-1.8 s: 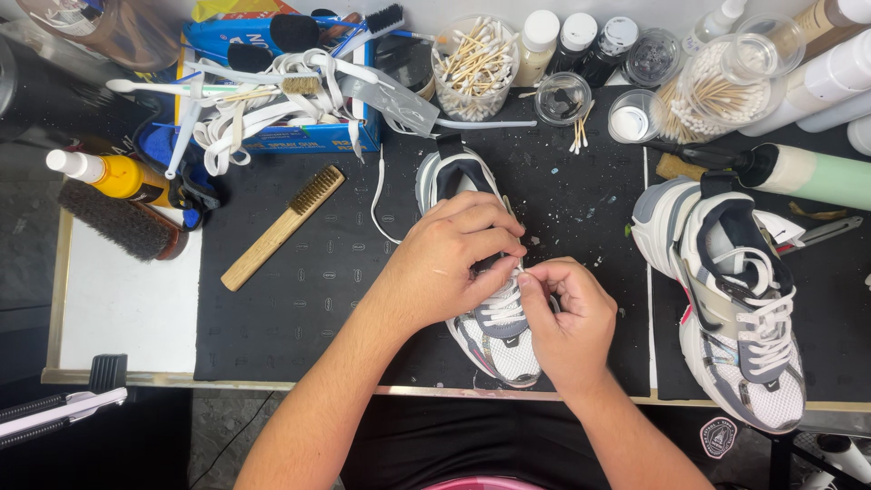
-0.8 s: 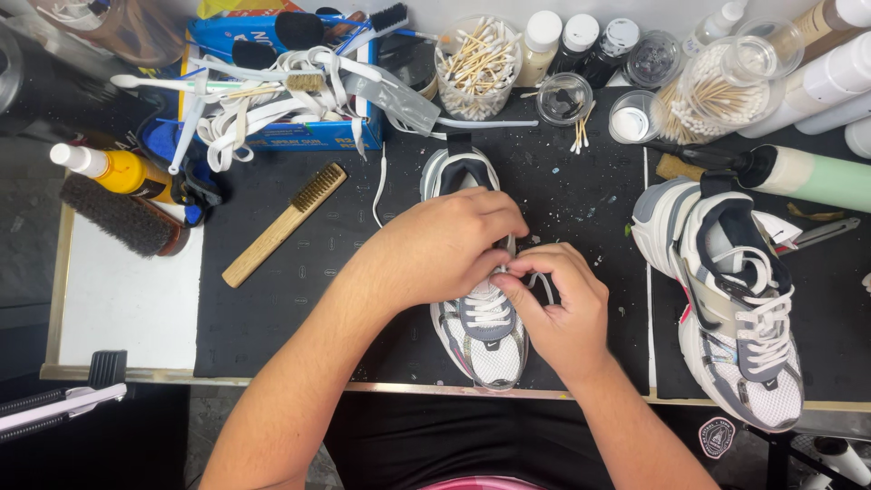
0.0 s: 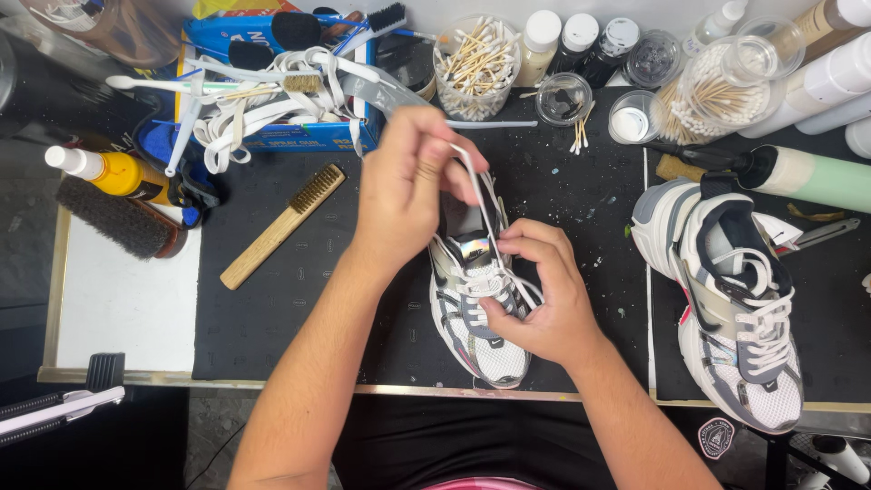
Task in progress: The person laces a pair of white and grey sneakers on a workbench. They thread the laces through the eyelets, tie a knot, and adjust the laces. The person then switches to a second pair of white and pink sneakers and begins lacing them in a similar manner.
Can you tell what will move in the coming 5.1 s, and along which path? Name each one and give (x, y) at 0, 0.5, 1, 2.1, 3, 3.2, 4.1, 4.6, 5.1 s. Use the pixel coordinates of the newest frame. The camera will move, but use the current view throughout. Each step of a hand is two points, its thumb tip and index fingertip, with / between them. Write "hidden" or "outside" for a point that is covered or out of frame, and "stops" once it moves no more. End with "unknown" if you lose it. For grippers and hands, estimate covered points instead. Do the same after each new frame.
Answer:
white and grey sneaker: (476, 269) (473, 265) (474, 264) (479, 257) stops
white shoelace: (489, 238) (438, 199) (463, 197) (489, 264) (492, 246) (491, 247) (456, 211) (487, 247) (479, 240)
left hand: (441, 138)/(449, 138) outside (429, 32)/(412, 10) (492, 265)/(475, 229) (499, 273)/(489, 200) (499, 273)/(491, 208) (455, 179)/(447, 179) (345, 184)/(347, 183) (160, 231)/(212, 248)
right hand: (487, 299)/(504, 248) (486, 293)/(499, 247) (489, 292)/(505, 252) (484, 287)/(512, 233) (498, 225)/(503, 216) (499, 228)/(507, 219) (439, 247)/(432, 221) (668, 228)/(640, 246) (605, 205)/(669, 145)

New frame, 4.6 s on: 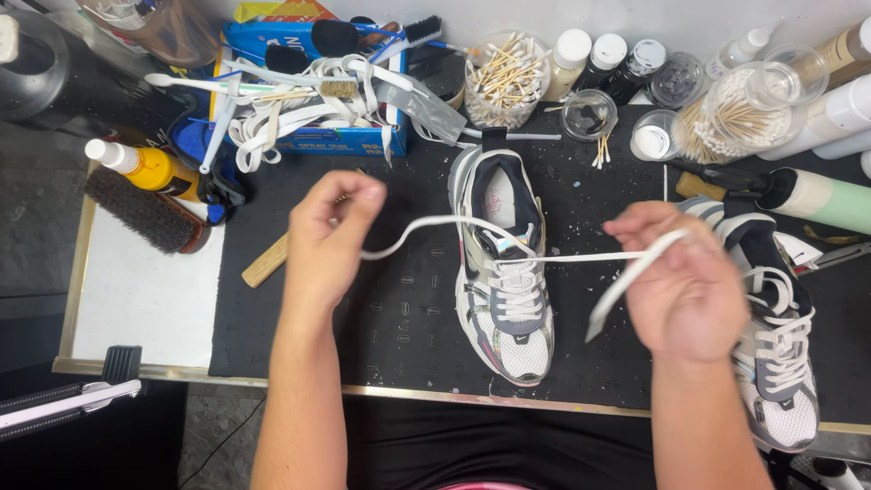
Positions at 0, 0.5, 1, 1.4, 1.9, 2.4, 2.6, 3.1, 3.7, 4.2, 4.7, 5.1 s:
white shoelace: (514, 260) (506, 253) (483, 253) (477, 252) (481, 266) (484, 264) (484, 264) (499, 272) (494, 266) (513, 249) (553, 235) (533, 255)
left hand: (376, 193)/(377, 192) (191, 232)/(240, 251) (377, 250)/(385, 222) (447, 251)/(447, 236) (469, 254)/(469, 238) (479, 254)/(460, 238) (480, 250)/(459, 236) (484, 246)/(485, 212) (479, 250)/(480, 230) (476, 246)/(482, 232) (474, 247)/(478, 236) (510, 292)/(505, 280)
right hand: (693, 249)/(664, 265) (630, 224)/(695, 169) (509, 243)/(502, 232) (506, 263)/(497, 237) (505, 275)/(498, 262) (506, 255)/(498, 233) (506, 253)/(498, 234) (502, 253)/(497, 234) (494, 246)/(491, 238) (590, 179)/(576, 179) (841, 152)/(823, 161) (582, 242)/(591, 218)

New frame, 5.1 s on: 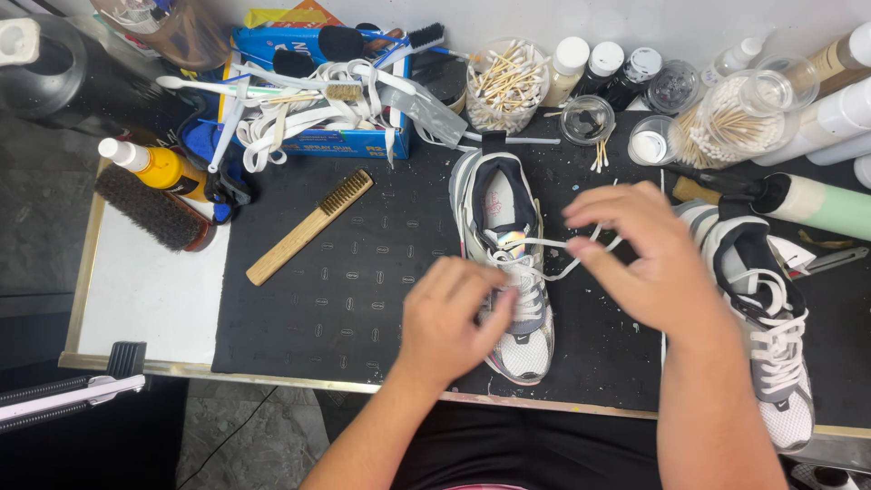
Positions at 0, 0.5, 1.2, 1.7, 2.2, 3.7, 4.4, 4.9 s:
white shoelace: (533, 253) (529, 251) (517, 249) (520, 249) (533, 251) (566, 270) (549, 267) (536, 268)
left hand: (511, 288)/(506, 276) (532, 301)/(536, 287) (489, 249)/(492, 220) (505, 236)/(501, 212) (535, 240)/(519, 222) (530, 247)/(542, 223) (543, 251)/(555, 220) (517, 253)/(521, 239)
right hand: (581, 241)/(590, 217) (547, 239)/(543, 223) (544, 198)/(543, 197) (556, 198)/(552, 191) (557, 225)/(580, 200) (643, 263)/(602, 249) (579, 271)/(582, 241) (548, 256)/(563, 235)

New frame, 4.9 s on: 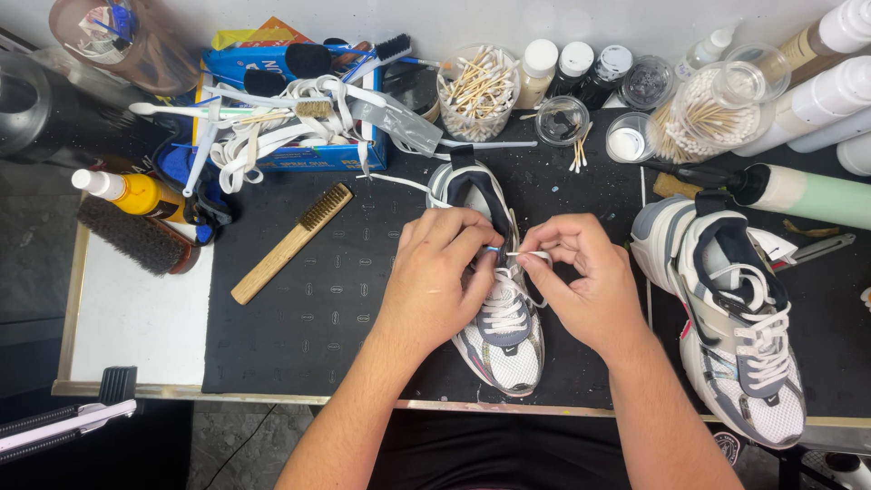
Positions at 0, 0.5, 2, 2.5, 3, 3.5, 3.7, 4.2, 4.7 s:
white and grey sneaker: (490, 278) (488, 277) (490, 280) (490, 278) (489, 279) (483, 279) (481, 280) (475, 282) (468, 282)
white shoelace: (513, 272) (509, 272) (508, 277) (477, 241) (451, 231) (492, 277) (488, 279) (482, 279) (475, 272)
left hand: (491, 258)/(494, 244) (494, 263)/(496, 244) (500, 259)/(498, 248) (372, 191)/(371, 192) (254, 175)/(249, 176) (479, 254)/(485, 237) (480, 257)/(481, 247) (486, 234)/(466, 241) (488, 219)/(472, 218)
right hand: (525, 260)/(538, 238) (520, 263)/(532, 255) (519, 255)/(508, 240) (523, 236)/(509, 235) (516, 236)/(505, 234) (512, 270)/(496, 255) (503, 262)/(495, 249) (490, 259)/(500, 253) (498, 261)/(501, 245)

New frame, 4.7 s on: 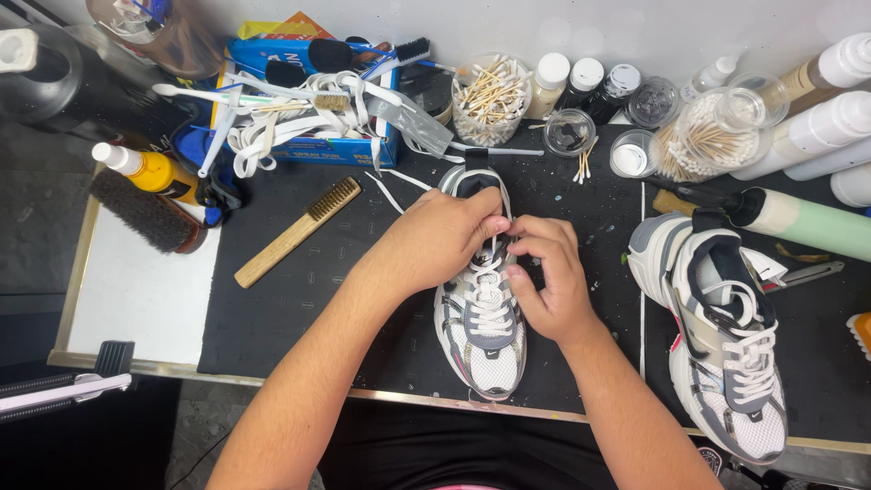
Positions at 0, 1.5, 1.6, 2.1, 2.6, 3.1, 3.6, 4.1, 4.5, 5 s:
white and grey sneaker: (480, 282) (486, 278) (486, 278) (485, 282) (496, 285) (500, 289) (493, 293) (499, 292) (506, 285) (508, 285)
white shoelace: (487, 272) (490, 264) (490, 264) (489, 274) (504, 277) (511, 277) (503, 288) (506, 283) (510, 268) (532, 233)
left hand: (505, 221)/(488, 220) (514, 204)/(501, 213) (511, 207)/(499, 214) (493, 230)/(473, 217) (487, 303)/(488, 232) (488, 305)/(473, 254) (475, 313)/(477, 272) (472, 316)/(474, 281) (467, 265)/(481, 249) (512, 153)/(519, 144)
right hand: (510, 264)/(515, 248) (515, 259)/(519, 230) (515, 259)/(520, 229) (522, 249)/(518, 223) (507, 253)/(501, 238) (507, 255)/(512, 253) (526, 301)/(513, 264) (539, 275)/(525, 261) (543, 267)/(527, 246) (519, 257)/(532, 215)

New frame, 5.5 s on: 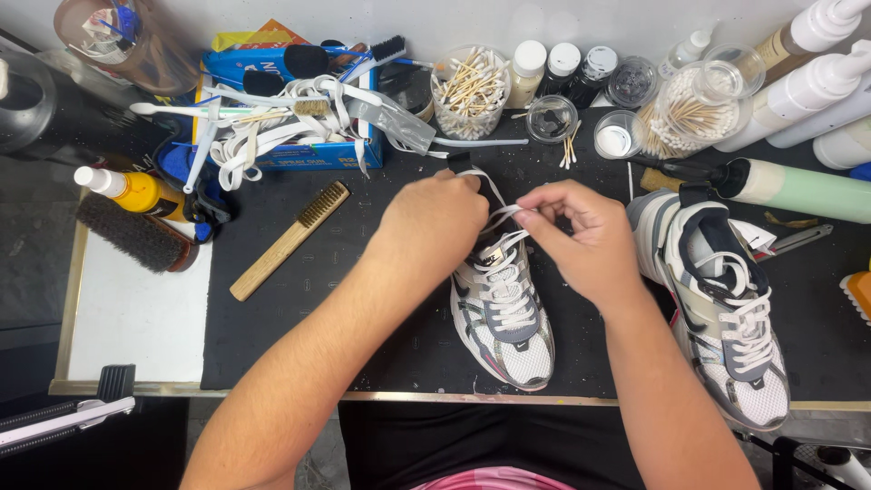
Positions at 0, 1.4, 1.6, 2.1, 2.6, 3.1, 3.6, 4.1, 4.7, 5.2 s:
white and grey sneaker: (495, 279) (536, 279) stops
white and grey sneaker with paper tag: (716, 305) (616, 300) (613, 298) (616, 297) (616, 294) stops
white shoelace: (501, 248) (529, 266) stops
left hand: (468, 220)/(461, 218) (657, 270)/(639, 254) (650, 256)/(634, 247) (654, 251)/(633, 235) (630, 316)/(617, 305) (619, 309)/(618, 292) (627, 313)/(630, 295) (622, 313)/(627, 293) (603, 298)/(617, 276) (618, 302)/(623, 286)
right hand: (521, 218)/(524, 199) (643, 331)/(669, 292) (649, 288)/(658, 259) (650, 293)/(653, 259) (660, 311)/(662, 303) (604, 327)/(658, 290) (667, 303)/(670, 288) (651, 291)/(649, 269) (640, 289)/(664, 280) (653, 285)/(666, 278)

